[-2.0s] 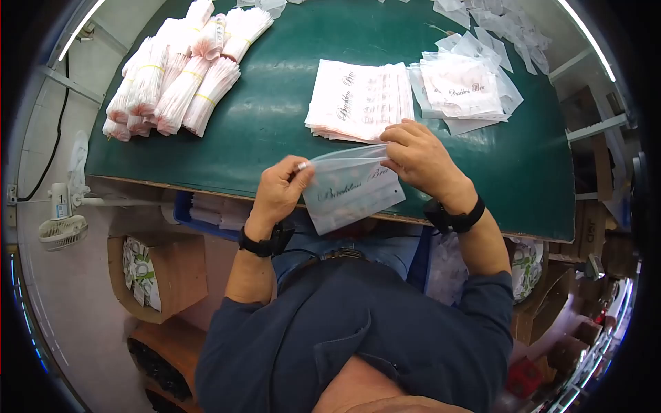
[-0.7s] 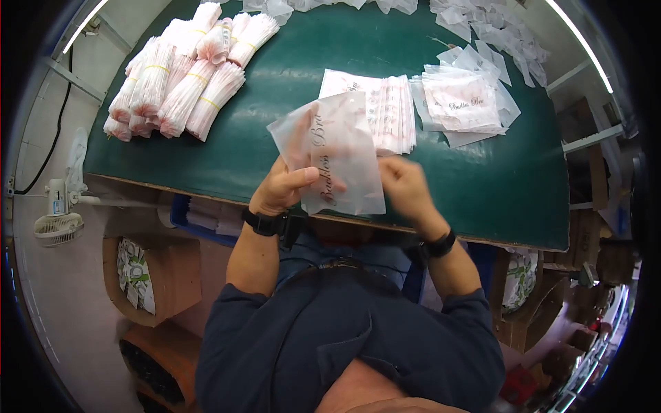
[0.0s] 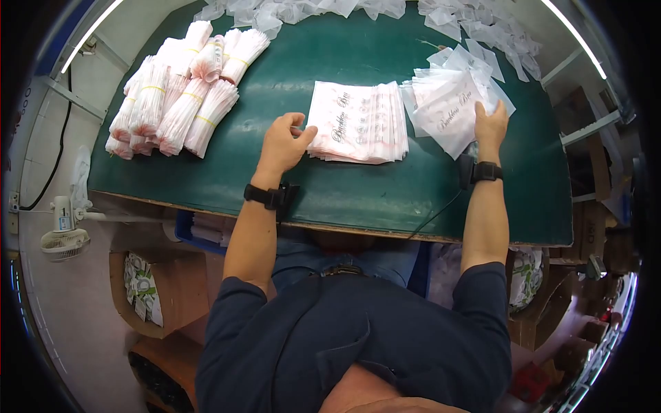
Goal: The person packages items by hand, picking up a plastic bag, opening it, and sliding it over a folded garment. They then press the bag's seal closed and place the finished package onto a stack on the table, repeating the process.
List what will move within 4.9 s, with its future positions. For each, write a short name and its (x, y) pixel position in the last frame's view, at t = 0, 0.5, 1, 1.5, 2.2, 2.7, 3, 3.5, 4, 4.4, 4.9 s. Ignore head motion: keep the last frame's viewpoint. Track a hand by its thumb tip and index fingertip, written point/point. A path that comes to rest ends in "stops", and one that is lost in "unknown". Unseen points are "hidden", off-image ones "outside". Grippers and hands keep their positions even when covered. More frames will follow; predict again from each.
frosted printed zip bag: (341, 120) (344, 116) (350, 155) (343, 170) (341, 190) (333, 188) (332, 179) (301, 146) (329, 172) (346, 187) (476, 109)
left hand: (312, 129)/(304, 119) (313, 126)/(304, 120) (336, 153)/(333, 146) (335, 172)/(330, 164) (338, 177)/(334, 169) (320, 182)/(316, 173) (297, 168)/(287, 157) (288, 147)/(296, 146) (316, 166)/(338, 118) (368, 247)/(385, 220) (319, 126)/(307, 111)
right hand: (488, 102)/(496, 103) (364, 151)/(365, 142) (368, 144)/(369, 140) (365, 162)/(363, 156) (348, 175)/(347, 170) (353, 176)/(356, 168) (380, 175)/(386, 168) (345, 200)/(350, 189) (337, 221)/(336, 197) (355, 144)/(362, 152) (502, 105)/(507, 105)

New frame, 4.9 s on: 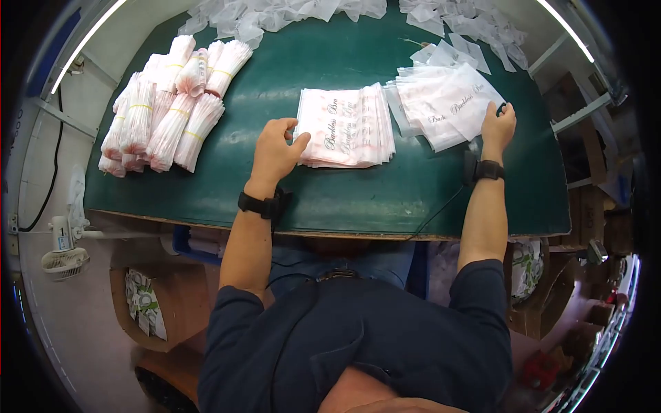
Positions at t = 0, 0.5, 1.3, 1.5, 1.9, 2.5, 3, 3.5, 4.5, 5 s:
frosted printed zip bag: (330, 126) (338, 124) (332, 183) (325, 195) (324, 202) (315, 214) (319, 190) (298, 161) (324, 190) (436, 113)
left hand: (304, 134)/(291, 120) (309, 139)/(299, 134) (324, 175)/(320, 168) (326, 179)/(322, 172) (323, 188)/(319, 183) (311, 194)/(306, 190) (305, 196)/(295, 176) (293, 169)/(294, 161) (329, 216)/(347, 189) (313, 151)/(309, 138)
right hand: (488, 98)/(494, 98) (355, 156)/(355, 146) (353, 166)/(353, 162) (338, 182)/(334, 175) (338, 189)/(335, 178) (327, 200)/(328, 190) (364, 184)/(369, 175) (335, 169)/(347, 157) (326, 153)/(330, 155) (460, 102)/(456, 109)

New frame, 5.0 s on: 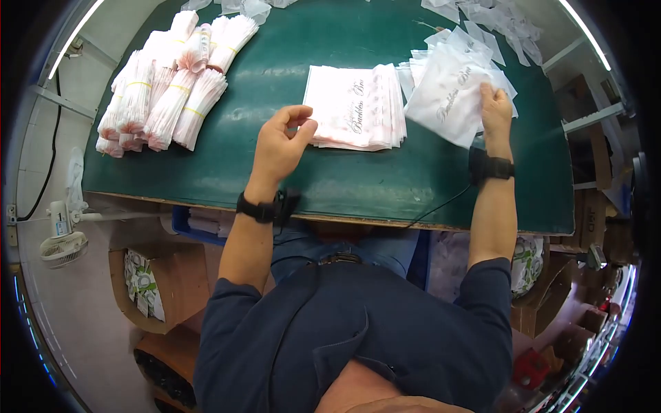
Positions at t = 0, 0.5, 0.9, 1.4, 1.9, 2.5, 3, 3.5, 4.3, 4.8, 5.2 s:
frosted printed zip bag: (355, 107) (355, 107) (359, 105) (369, 104) (371, 107) (351, 113) (356, 153) (355, 175) (362, 179) (352, 180) (296, 131)
left hand: (321, 130)/(318, 116) (324, 129)/(313, 120) (331, 130)/(318, 121) (344, 131)/(331, 116) (335, 119)/(332, 118) (334, 132)/(329, 126) (346, 144)/(344, 132) (339, 158)/(335, 155) (339, 165)/(335, 162) (333, 174)/(333, 157) (291, 140)/(304, 138)
right hand: (476, 90)/(471, 96) (364, 145)/(362, 130) (365, 145)/(364, 131) (360, 137)/(359, 121) (352, 144)/(349, 132) (342, 160)/(341, 148) (355, 127)/(352, 123) (362, 149)/(364, 145) (346, 168)/(344, 159) (382, 171)/(385, 164) (333, 194)/(340, 186)

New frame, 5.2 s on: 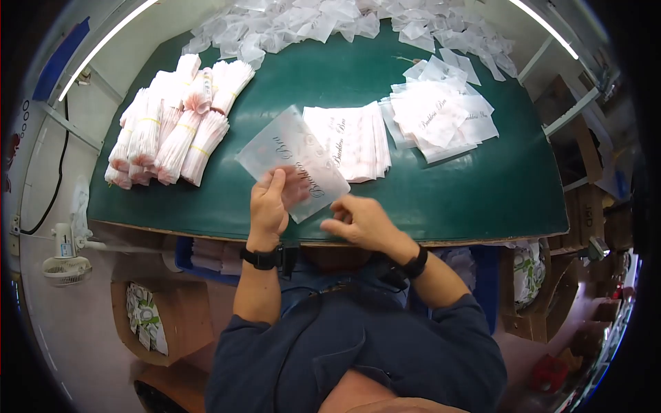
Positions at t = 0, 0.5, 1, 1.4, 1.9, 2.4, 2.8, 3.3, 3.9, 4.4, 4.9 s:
frosted printed zip bag: (292, 165) (323, 180) (335, 201) (456, 105) (499, 94) stops
frosted printed zip bag: (341, 139) (341, 139) (341, 139) (341, 139) (341, 139) (341, 139) (341, 139) (333, 142) (336, 141) (349, 187) (361, 209)
loose pile of frosted bags: (437, 115) (437, 115) (437, 115) (437, 115) (441, 113) (456, 100) (462, 97) (453, 96) stops
left hand: (288, 173)/(300, 171) (296, 196)/(327, 151) (356, 252)/(369, 224) (325, 174)/(322, 153) (334, 186)/(325, 159) (322, 185)/(307, 161) (319, 186)/(304, 163) (315, 172)/(301, 152) (312, 154)/(300, 147) (336, 176)/(328, 168) (329, 196)/(324, 194)
right hand: (328, 219)/(333, 212) (339, 235)/(334, 230) (327, 172)/(332, 171) (470, 105)/(471, 106) (427, 143)/(431, 119) (434, 116)/(436, 103) (439, 117)/(440, 106) (364, 178)/(358, 161) (362, 179)/(359, 163) (349, 164)/(347, 148) (359, 190)/(361, 185)

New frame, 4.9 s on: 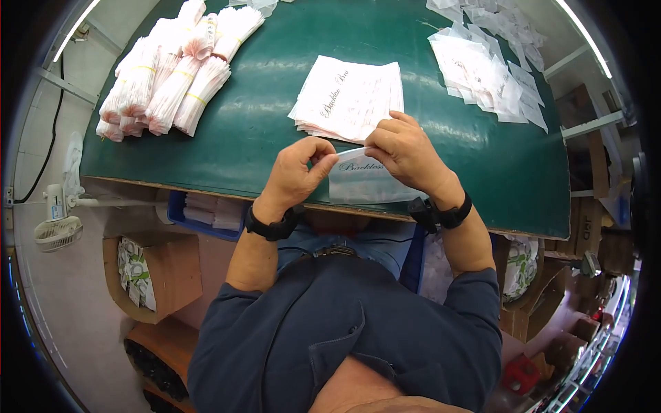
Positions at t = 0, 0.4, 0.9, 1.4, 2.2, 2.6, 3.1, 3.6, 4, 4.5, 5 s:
frosted printed zip bag: (370, 176) (357, 168) (347, 170) (329, 157) (306, 147) (358, 151) (485, 80) (489, 92) stops
frosted printed zip bag: (333, 95) (333, 95) (333, 95) (333, 95) (333, 95) (333, 95) (333, 95) (337, 89) (363, 100) (341, 151) (339, 171)
left hand: (335, 157)/(329, 153) (333, 156)/(329, 150) (308, 165)/(304, 156) (320, 157)/(318, 150) (319, 153)/(322, 98) (365, 210)/(378, 188) (315, 110)/(298, 93) (311, 98)/(296, 95) (331, 103)/(327, 98) (323, 150)/(319, 146) (327, 158)/(323, 152)
right hand: (370, 153)/(372, 148) (349, 154)/(344, 147) (382, 148)/(387, 141) (344, 135)/(347, 122) (379, 136)/(371, 128) (355, 119)/(356, 118) (488, 91)/(497, 90) (364, 129)/(365, 120) (361, 95)/(365, 85) (361, 136)/(358, 128) (342, 158)/(340, 151)

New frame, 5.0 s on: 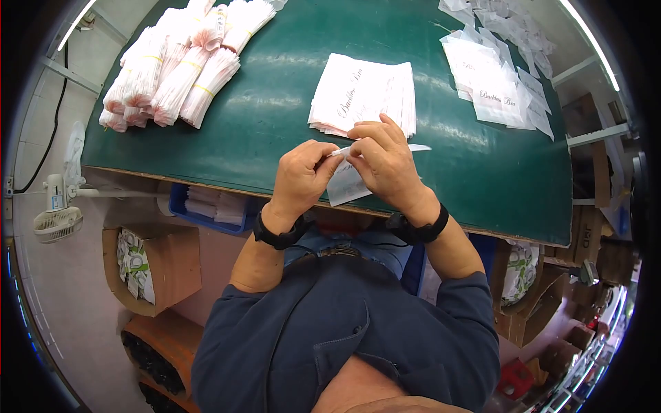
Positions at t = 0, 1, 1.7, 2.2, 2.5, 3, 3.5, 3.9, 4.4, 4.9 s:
frosted printed zip bag: (362, 173) (347, 169) (368, 168) (497, 85) (500, 98) stops
frosted printed zip bag: (348, 93) (348, 93) (348, 93) (348, 93) (358, 89) (358, 87) (390, 145) (375, 161) (366, 174) (368, 177)
left hand: (340, 156)/(336, 151) (339, 162)/(335, 158) (373, 203)/(380, 195) (329, 108)/(315, 91) (330, 112)/(311, 93) (328, 98)/(316, 93) (351, 139)/(346, 131) (346, 149)/(340, 143) (350, 157)/(346, 151) (323, 174)/(320, 161)
right hand: (355, 157)/(353, 151) (359, 139)/(363, 126) (355, 127)/(361, 122) (498, 89)/(511, 88) (382, 127)/(383, 112) (378, 132)/(379, 117) (374, 133)/(379, 125) (368, 146)/(366, 138) (361, 158)/(359, 150) (404, 155)/(409, 150)

